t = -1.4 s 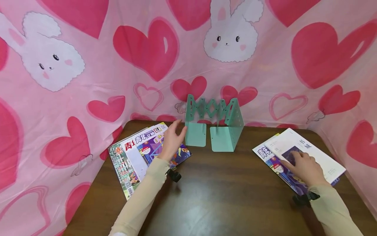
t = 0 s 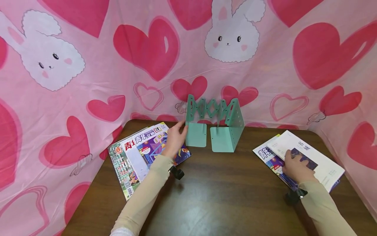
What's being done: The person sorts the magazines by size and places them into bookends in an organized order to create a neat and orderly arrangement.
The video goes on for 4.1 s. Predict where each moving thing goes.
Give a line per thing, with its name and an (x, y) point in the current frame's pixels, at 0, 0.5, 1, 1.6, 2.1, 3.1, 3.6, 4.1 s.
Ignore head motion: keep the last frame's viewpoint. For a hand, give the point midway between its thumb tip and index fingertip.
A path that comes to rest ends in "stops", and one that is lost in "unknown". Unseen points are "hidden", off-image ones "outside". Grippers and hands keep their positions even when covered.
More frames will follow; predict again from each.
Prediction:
white magazine with dark cover picture: (305, 161) (307, 162) (311, 160) (304, 145) (299, 150) (273, 143) (260, 144) (251, 139)
right hand: (289, 161) (293, 159) (302, 155) (314, 153) (308, 152) (280, 151) (268, 154) (256, 148)

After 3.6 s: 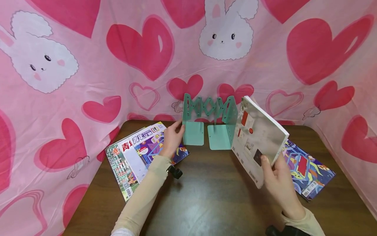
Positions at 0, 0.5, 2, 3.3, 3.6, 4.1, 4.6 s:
white magazine with dark cover picture: (256, 140) (246, 136) (229, 120) (222, 118) stops
right hand: (264, 151) (252, 145) (234, 125) (225, 122) stops

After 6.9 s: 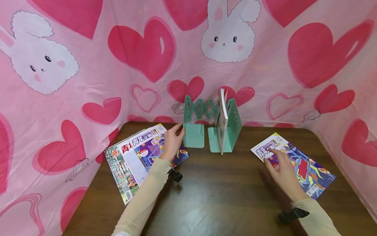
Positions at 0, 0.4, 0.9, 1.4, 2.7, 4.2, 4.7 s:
purple comic magazine with yellow back cover: (293, 165) (293, 165) (293, 165) (292, 164) (294, 164) (296, 145) (293, 145)
right hand: (268, 157) (273, 164) (278, 164) (277, 165) (283, 164) (300, 154) (298, 154)

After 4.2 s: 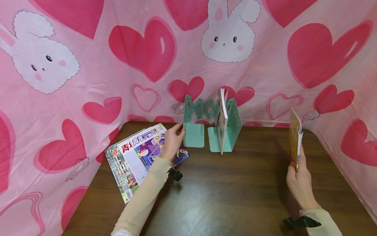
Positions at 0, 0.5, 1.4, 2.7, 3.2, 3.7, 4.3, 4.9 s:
purple comic magazine with yellow back cover: (295, 144) (292, 144) (276, 143) (248, 147) (238, 147) (228, 141) (218, 131) (213, 122)
right hand: (299, 154) (298, 154) (276, 158) (248, 163) (239, 165) (229, 159) (219, 148) (213, 134)

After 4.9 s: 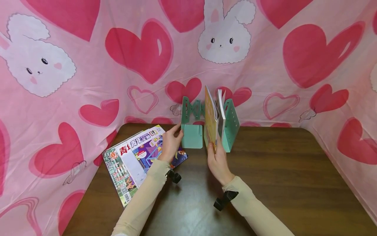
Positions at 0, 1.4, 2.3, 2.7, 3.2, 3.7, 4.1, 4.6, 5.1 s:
purple comic magazine with yellow back cover: (210, 123) (204, 120) (203, 120) (203, 120) (203, 121) stops
left hand: (182, 126) (182, 126) (182, 126) (182, 126) (182, 126) (182, 126) (182, 127) (182, 129) (182, 137)
right hand: (211, 135) (205, 126) (203, 127) (203, 128) (201, 128) (202, 128) (203, 131) (208, 138) (217, 148)

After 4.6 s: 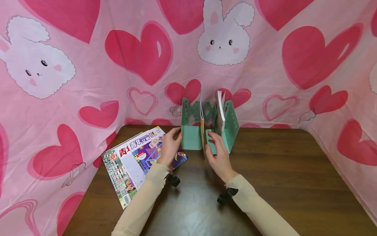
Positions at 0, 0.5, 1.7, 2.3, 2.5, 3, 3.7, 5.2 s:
left hand: (182, 130) (181, 138) (192, 163) (193, 165) (193, 166) (188, 165) (150, 144) (141, 158)
right hand: (208, 140) (217, 149) (239, 142) (239, 121) stops

